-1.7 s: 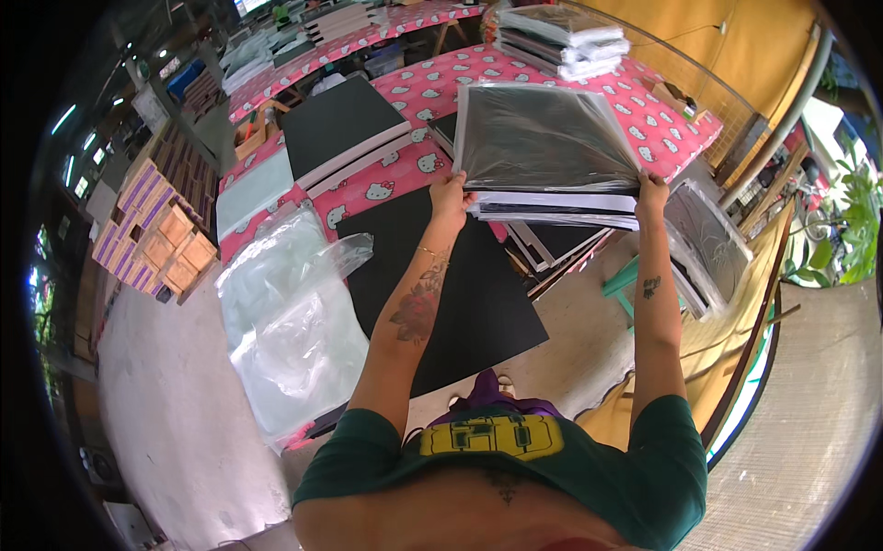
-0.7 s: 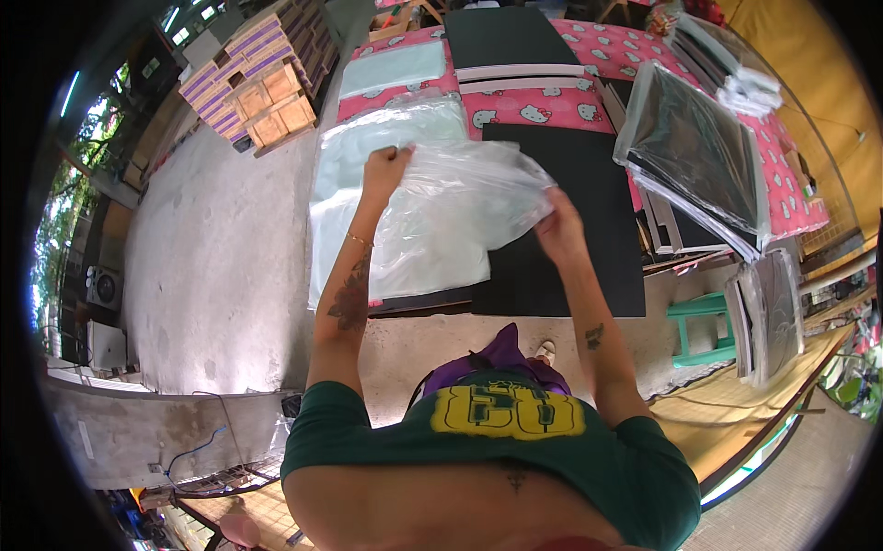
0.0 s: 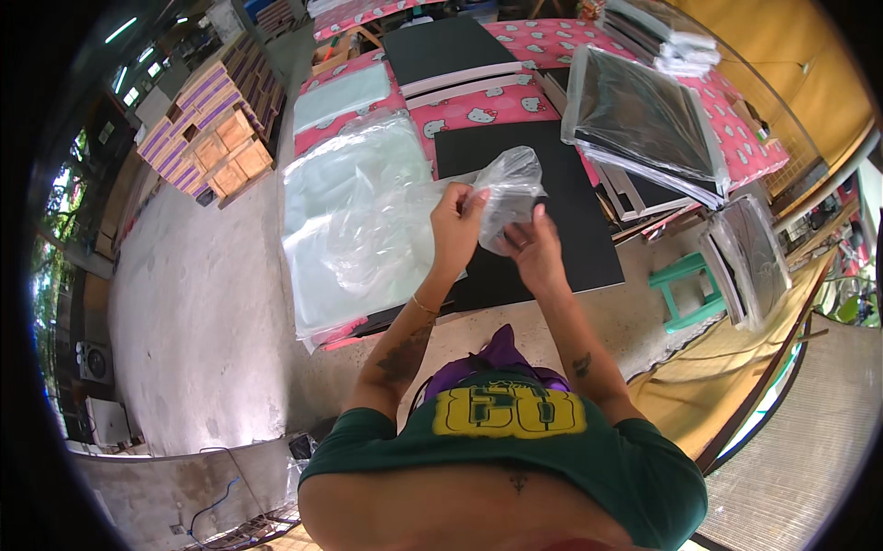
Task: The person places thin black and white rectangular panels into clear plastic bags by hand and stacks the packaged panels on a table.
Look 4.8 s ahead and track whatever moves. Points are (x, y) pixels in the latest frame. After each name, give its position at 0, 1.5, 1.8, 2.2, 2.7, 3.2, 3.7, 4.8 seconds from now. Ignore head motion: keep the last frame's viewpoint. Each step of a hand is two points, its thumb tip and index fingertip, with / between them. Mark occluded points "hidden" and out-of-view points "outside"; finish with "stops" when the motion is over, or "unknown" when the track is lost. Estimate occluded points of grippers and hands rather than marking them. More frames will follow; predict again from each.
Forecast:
clear plastic bag: (448, 218) (549, 226) (545, 101) (592, 273) (545, 279) (569, 263) (537, 307) (554, 64)
thin black and white panel: (531, 214) (531, 214) (531, 214) (531, 214) (531, 214) (531, 214) (531, 214) (539, 120)
left hand: (486, 193)/(479, 201) (449, 185)/(452, 179) (414, 197)/(402, 183) (422, 190)/(424, 202) (386, 192)/(433, 204) (454, 285)/(448, 289) (448, 304)/(440, 289) (331, 109)/(342, 85)
right hand: (537, 211)/(529, 212) (636, 205)/(632, 199) (649, 222)/(654, 199) (690, 259)/(656, 248) (666, 274)/(645, 280) (683, 243)/(641, 235) (619, 287)/(618, 265) (714, 119)/(701, 100)

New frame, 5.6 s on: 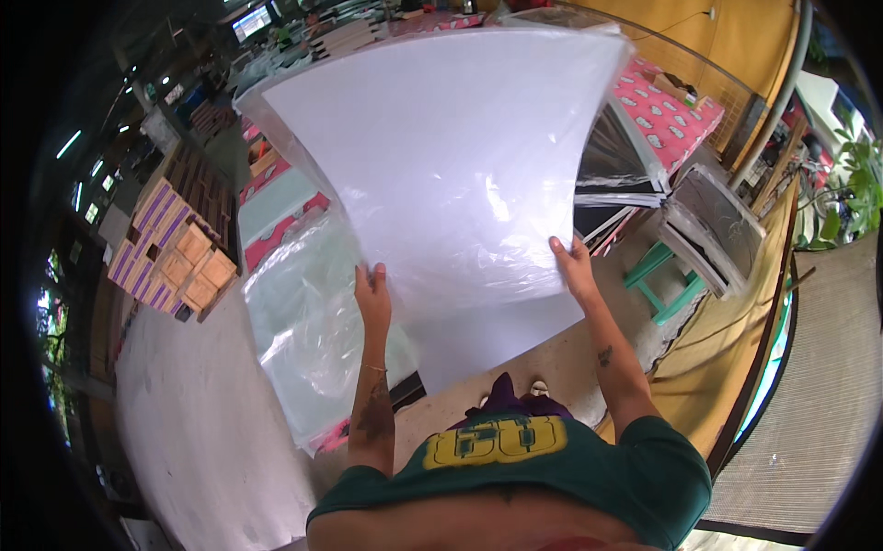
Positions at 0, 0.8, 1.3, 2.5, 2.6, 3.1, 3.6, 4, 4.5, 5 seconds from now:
clear plastic bag: (455, 168) (556, 131) (562, 149) stops
thin black and white panel: (462, 172) (556, 131) (562, 149) stops
clear plastic bag: (320, 320) (320, 320) (348, 347) (419, 298) (425, 296) (529, 278) (465, 333) (469, 321) (477, 309) (540, 308)
clear plastic bag: hidden hidden hidden hidden hidden (289, 339) (326, 382) stops
left hand: (381, 266)/(368, 259) (494, 193)/(495, 195) (354, 313)/(348, 328) (369, 295)/(368, 304) (367, 296)/(368, 302) (190, 388)/(186, 383) (408, 292)/(409, 294) (444, 333)/(442, 332) (355, 332)/(335, 308) (432, 285)/(428, 280)
right hand: (554, 239)/(551, 229) (583, 190)/(585, 168) (390, 331)/(391, 327) (451, 284)/(447, 276) (467, 277)/(462, 273) (664, 210)/(647, 203) (500, 289)/(501, 279) (508, 314)/(509, 310) (566, 266)/(547, 232) (595, 284)/(574, 250)

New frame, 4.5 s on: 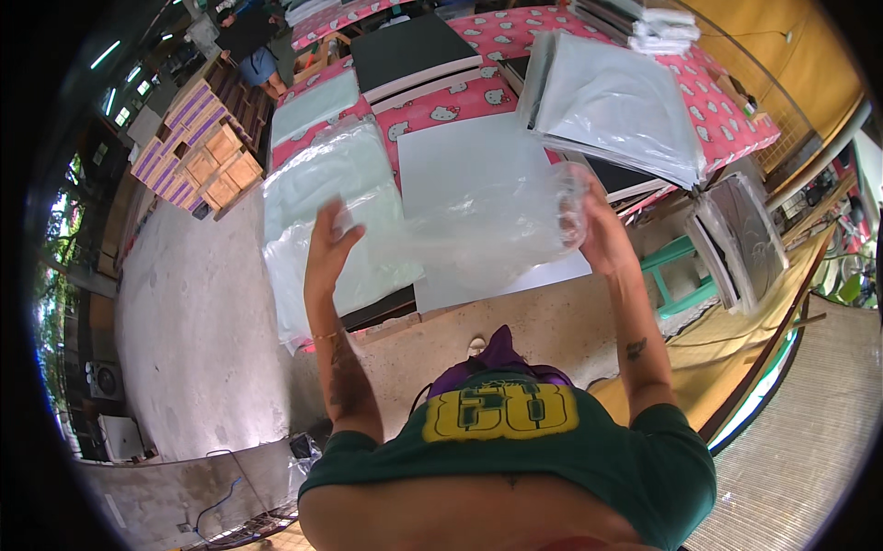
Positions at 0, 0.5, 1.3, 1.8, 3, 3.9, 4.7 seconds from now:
clear plastic bag: (483, 227) (546, 239) (499, 251) (513, 276) (493, 317) (482, 100) (592, 88)
thin black and white panel: (490, 207) (490, 207) (490, 207) (490, 207) (478, 240) (481, 102) (593, 103)
left hand: (359, 230)/(345, 204) (444, 196)/(442, 190) (348, 242)/(370, 237) (410, 255)/(419, 279) (374, 314)/(376, 294) (397, 200)/(398, 198) (509, 121)/(507, 120)
right hand: (580, 204)/(569, 169) (605, 229)/(591, 192) (630, 253)/(607, 236) (664, 222)/(627, 217) (613, 291)/(602, 270) (567, 194)/(565, 191) (666, 135)/(686, 131)

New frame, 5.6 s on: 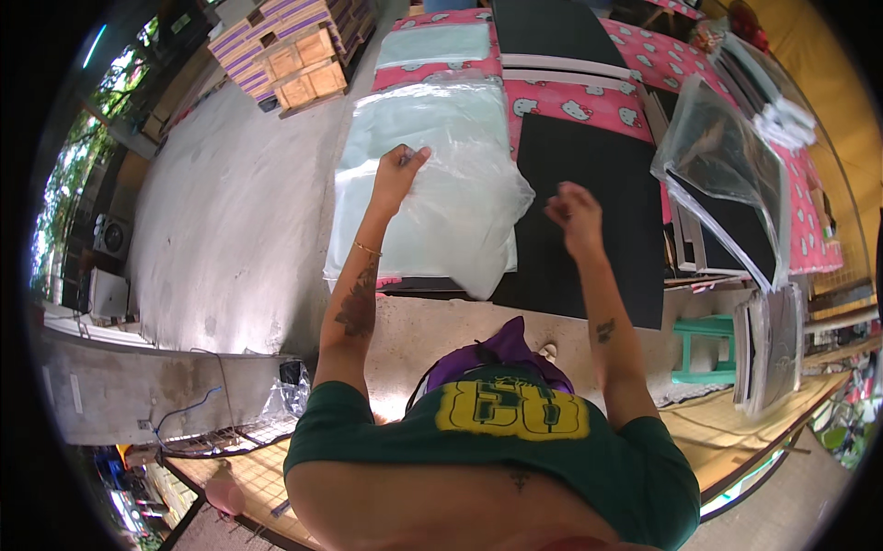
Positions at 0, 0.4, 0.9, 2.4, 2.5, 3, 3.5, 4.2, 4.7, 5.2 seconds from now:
clear plastic bag: (462, 209) (537, 212) (596, 237) (559, 329) (567, 338) (562, 329) (573, 336) (644, 308) (656, 100) (683, 137)
thin black and white panel: (586, 220) (586, 220) (586, 220) (586, 220) (586, 220) (586, 220) (586, 220) (626, 287) (638, 126) (679, 139)
left hand: (428, 151)/(416, 166) (461, 156)/(447, 157) (543, 192)/(558, 180) (458, 208)/(471, 225) (458, 231)/(466, 246) (460, 266)/(470, 272) (485, 316)/(484, 302) (374, 214)/(421, 186) (507, 134)/(511, 126) (572, 171)/(566, 167)
right hand: (565, 189)/(561, 186) (639, 210)/(625, 204) (639, 248)/(642, 223) (641, 396)/(630, 386) (671, 390)/(660, 387) (653, 378)/(641, 376) (652, 343)/(657, 324) (798, 343)/(790, 279) (736, 219)/(732, 211) (708, 263)/(718, 262)

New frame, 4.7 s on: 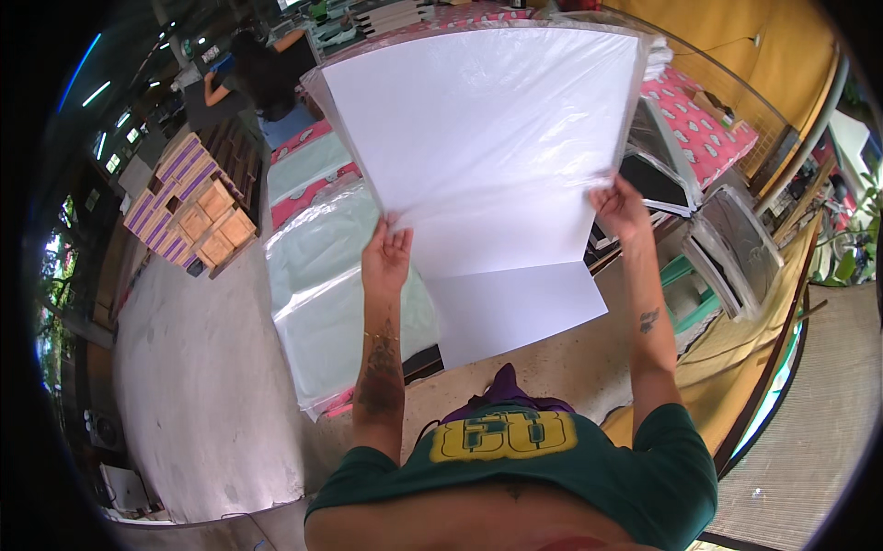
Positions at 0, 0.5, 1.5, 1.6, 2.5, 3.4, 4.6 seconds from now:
clear plastic bag: (490, 124) (530, 140) (605, 142) stops
thin black and white panel: (490, 154) (530, 143) (605, 142) stops
clear plastic bag: hidden (347, 292) (351, 310) (351, 313) (435, 284) (520, 322) (551, 296)
left hand: (383, 225)/(383, 216) (451, 226)/(447, 225) (367, 348)/(358, 348) (347, 334)/(344, 335) (294, 271)/(303, 285) (515, 313)/(511, 301) (510, 293)/(516, 231)
right hand: (616, 176)/(608, 172) (615, 229)/(626, 221) (527, 232)/(525, 216) (467, 275)/(463, 264) (593, 222)/(586, 226) (527, 296)/(525, 274) (560, 335)/(546, 328)

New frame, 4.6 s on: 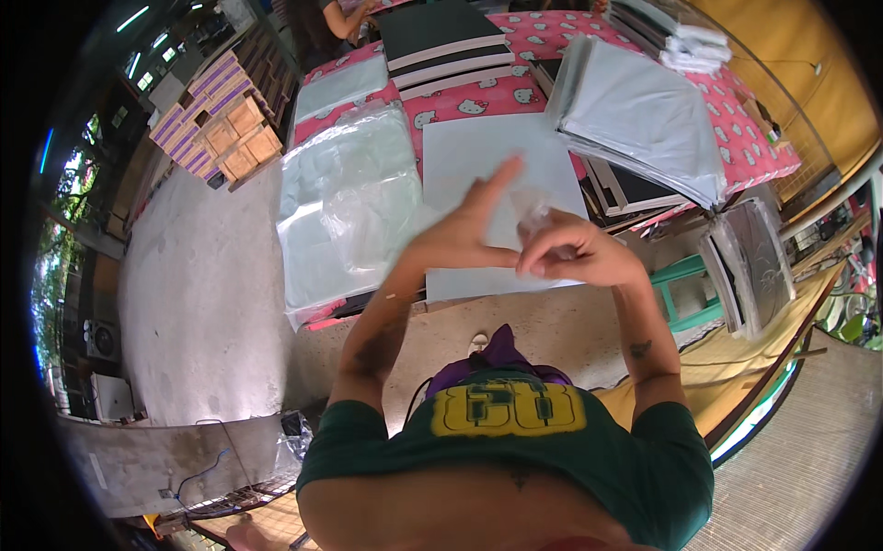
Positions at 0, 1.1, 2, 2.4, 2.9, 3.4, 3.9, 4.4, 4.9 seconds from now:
clear plastic bag: (531, 227) (479, 273) (505, 277) (516, 315) (520, 312) (502, 56) (541, 87) (640, 93) (625, 93)
thin black and white panel: (499, 200) (499, 200) (499, 200) (499, 200) (510, 232) (509, 101) (541, 93) (639, 111) (629, 111)
left hand: (501, 227)/(517, 164) (368, 190)/(400, 190) (395, 271)/(402, 265) (427, 313)/(424, 299) (404, 294)/(407, 282) (364, 117)/(368, 105) (429, 159)/(431, 164) (546, 103)/(541, 95) (562, 133)/(552, 113)
right hand: (540, 279)/(526, 267) (651, 275)/(617, 258) (612, 296)/(592, 290) (605, 297)/(606, 275) (636, 301)/(632, 273) (651, 121)/(639, 108) (613, 193)/(615, 184) (714, 157)/(709, 157) (695, 184)/(709, 180)

